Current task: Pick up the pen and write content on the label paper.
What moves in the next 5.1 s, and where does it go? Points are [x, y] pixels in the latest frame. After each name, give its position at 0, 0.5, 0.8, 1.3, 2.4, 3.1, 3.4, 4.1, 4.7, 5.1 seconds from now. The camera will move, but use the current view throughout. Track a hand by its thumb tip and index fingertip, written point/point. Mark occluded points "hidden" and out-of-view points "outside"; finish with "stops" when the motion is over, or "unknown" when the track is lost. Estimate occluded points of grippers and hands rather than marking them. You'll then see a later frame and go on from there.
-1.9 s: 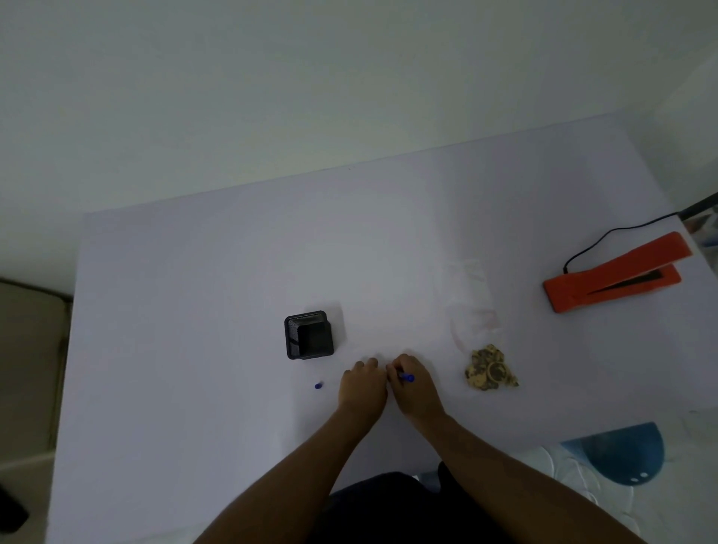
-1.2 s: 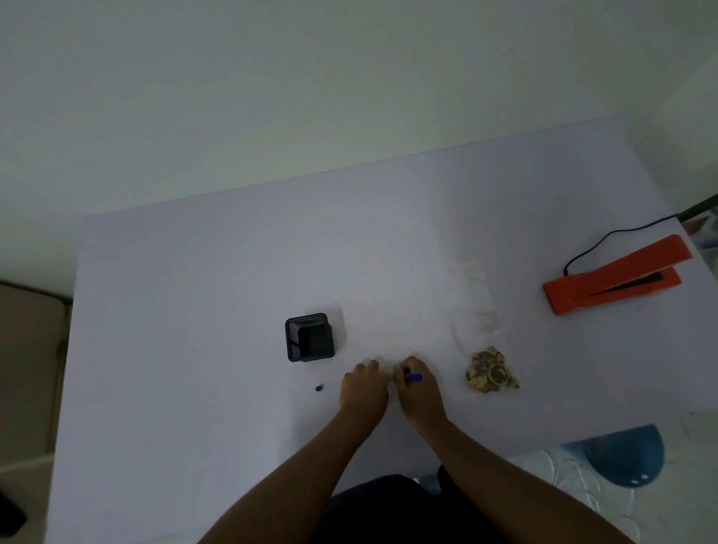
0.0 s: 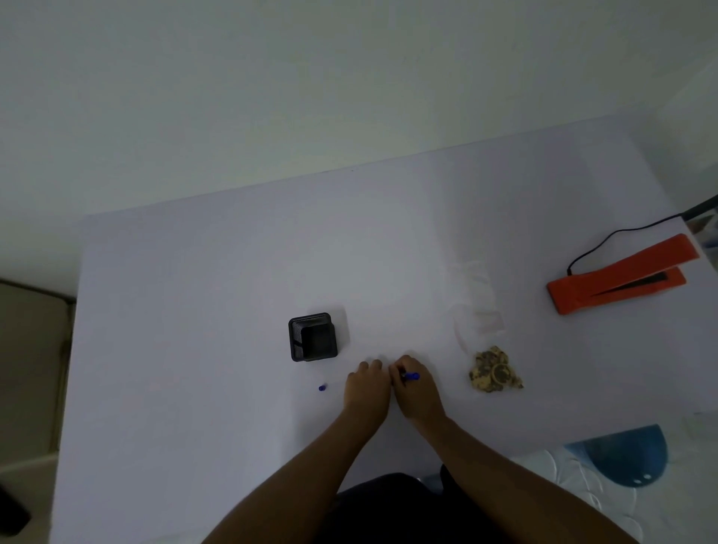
blue marker pen: [409, 376] [412, 376] [412, 374] [409, 373] [414, 374] [414, 366] [413, 372] [360, 352] [358, 343] [313, 326]
small blue pen cap: [322, 387] [322, 387] [322, 387] [322, 387] [322, 387] [322, 387] [322, 387] [306, 368] [310, 362] [268, 337]
left hand: [374, 387]/[379, 377] [373, 389]/[381, 375] [374, 390]/[381, 376] [374, 391]/[379, 378] [373, 392]/[378, 378] [367, 393]/[364, 364] [328, 387]/[315, 370] [290, 374]/[305, 365] [294, 366]/[314, 361] [247, 337]/[263, 338]
right hand: [393, 365]/[393, 376] [399, 366]/[400, 378] [400, 368]/[401, 380] [395, 368]/[396, 381] [404, 368]/[407, 385] [397, 351]/[388, 368] [393, 355]/[386, 369] [343, 332]/[326, 354] [333, 325]/[315, 354] [300, 307]/[296, 333]

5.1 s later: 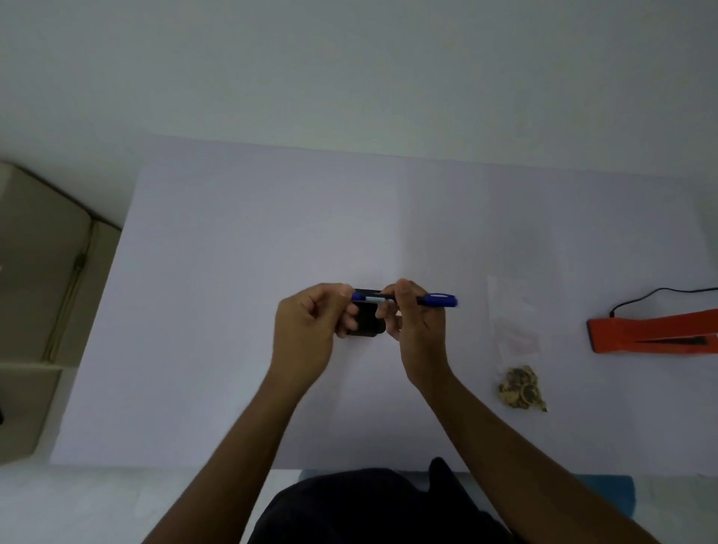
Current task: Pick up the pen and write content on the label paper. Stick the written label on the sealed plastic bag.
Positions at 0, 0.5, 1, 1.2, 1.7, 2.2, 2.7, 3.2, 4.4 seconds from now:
blue marker pen: [402, 298] [355, 313] [352, 265] [346, 232] [347, 216] stops
small blue pen cap: [356, 297] [348, 270] [343, 252] [337, 219] [336, 201] stops
black mesh pen holder: [366, 314] [366, 314] [362, 276] [356, 245] [352, 229] stops
small white label: [426, 369] [426, 369] [426, 369] [426, 369] [426, 369] [426, 369] hidden hidden [438, 334]
left hand: [338, 292]/[351, 297] [342, 297]/[335, 304] [356, 269]/[355, 261] [351, 236]/[349, 233] [353, 228]/[329, 214] [424, 350]/[422, 342] [442, 376]/[430, 369] [431, 370]/[427, 376] [434, 329]/[430, 340]
right hand: [402, 277]/[384, 301] [383, 323]/[387, 318] [377, 287]/[377, 284] [373, 254]/[371, 252] [381, 245]/[377, 243] [447, 344]/[444, 336] [457, 384]/[455, 373] [452, 388]/[450, 375] [469, 371]/[466, 356]

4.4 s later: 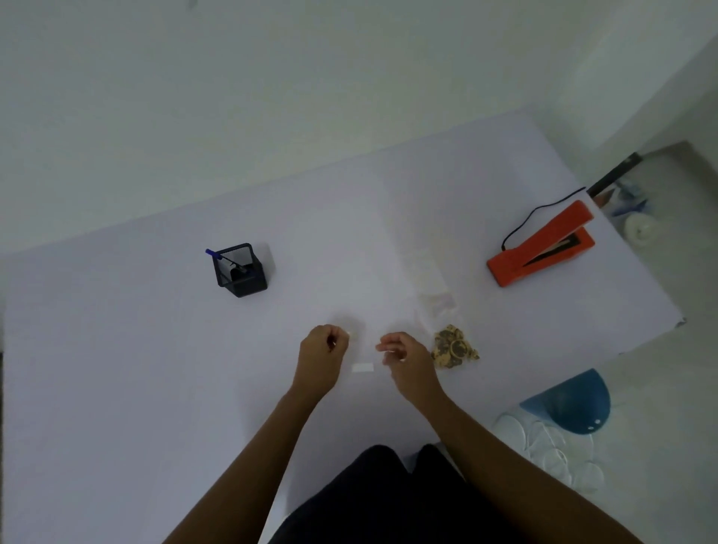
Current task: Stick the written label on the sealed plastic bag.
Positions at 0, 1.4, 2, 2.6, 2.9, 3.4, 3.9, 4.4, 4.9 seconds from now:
small white label: [348, 335] [435, 299] [431, 288] [433, 297] [430, 302] stops
left hand: [342, 333]/[343, 344] [431, 298]/[431, 305] [425, 293]/[431, 298] [433, 295]/[433, 297] [426, 301]/[428, 304] [428, 300]/[427, 304] [426, 302]/[427, 307] [424, 304]/[424, 310] [423, 307]/[412, 313]
right hand: [392, 356]/[382, 344] [441, 297]/[440, 301] [432, 289]/[433, 290] [433, 301]/[434, 302] [433, 298]/[436, 299] [431, 303]/[433, 303] [431, 303]/[434, 302] [430, 303]/[435, 302] [436, 303]/[451, 298]

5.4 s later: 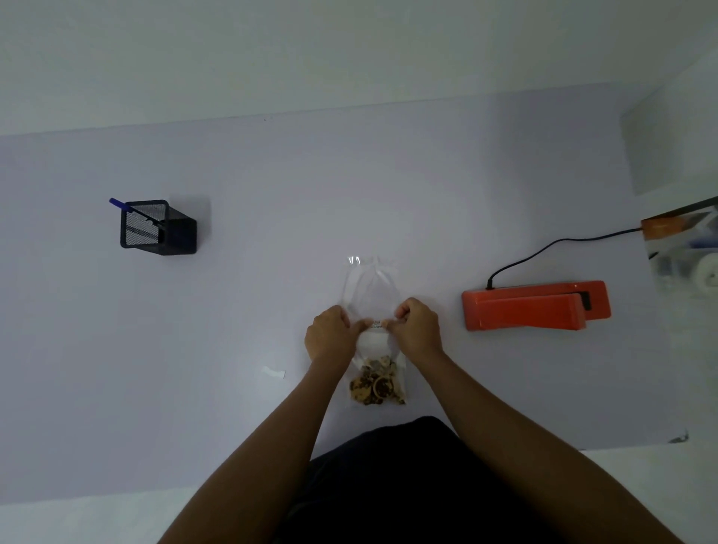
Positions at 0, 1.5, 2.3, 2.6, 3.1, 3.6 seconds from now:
small white label: [377, 324] [339, 220] [330, 200] stops
clear plastic bag of dried herbs: [376, 344] [341, 242] [334, 221] stops
orange heat sealer: [535, 306] [535, 306] [535, 306] [535, 306] [541, 255] [530, 187]
left hand: [372, 317]/[347, 329] [313, 278]/[309, 258] [419, 289]/[401, 276] [500, 304]/[478, 308] [510, 243]/[481, 257] [504, 165]/[460, 192]
right hand: [384, 323]/[397, 321] [372, 266]/[367, 259] [431, 340]/[430, 327] [555, 361]/[575, 340] [569, 314]/[596, 277] [582, 246]/[589, 204]

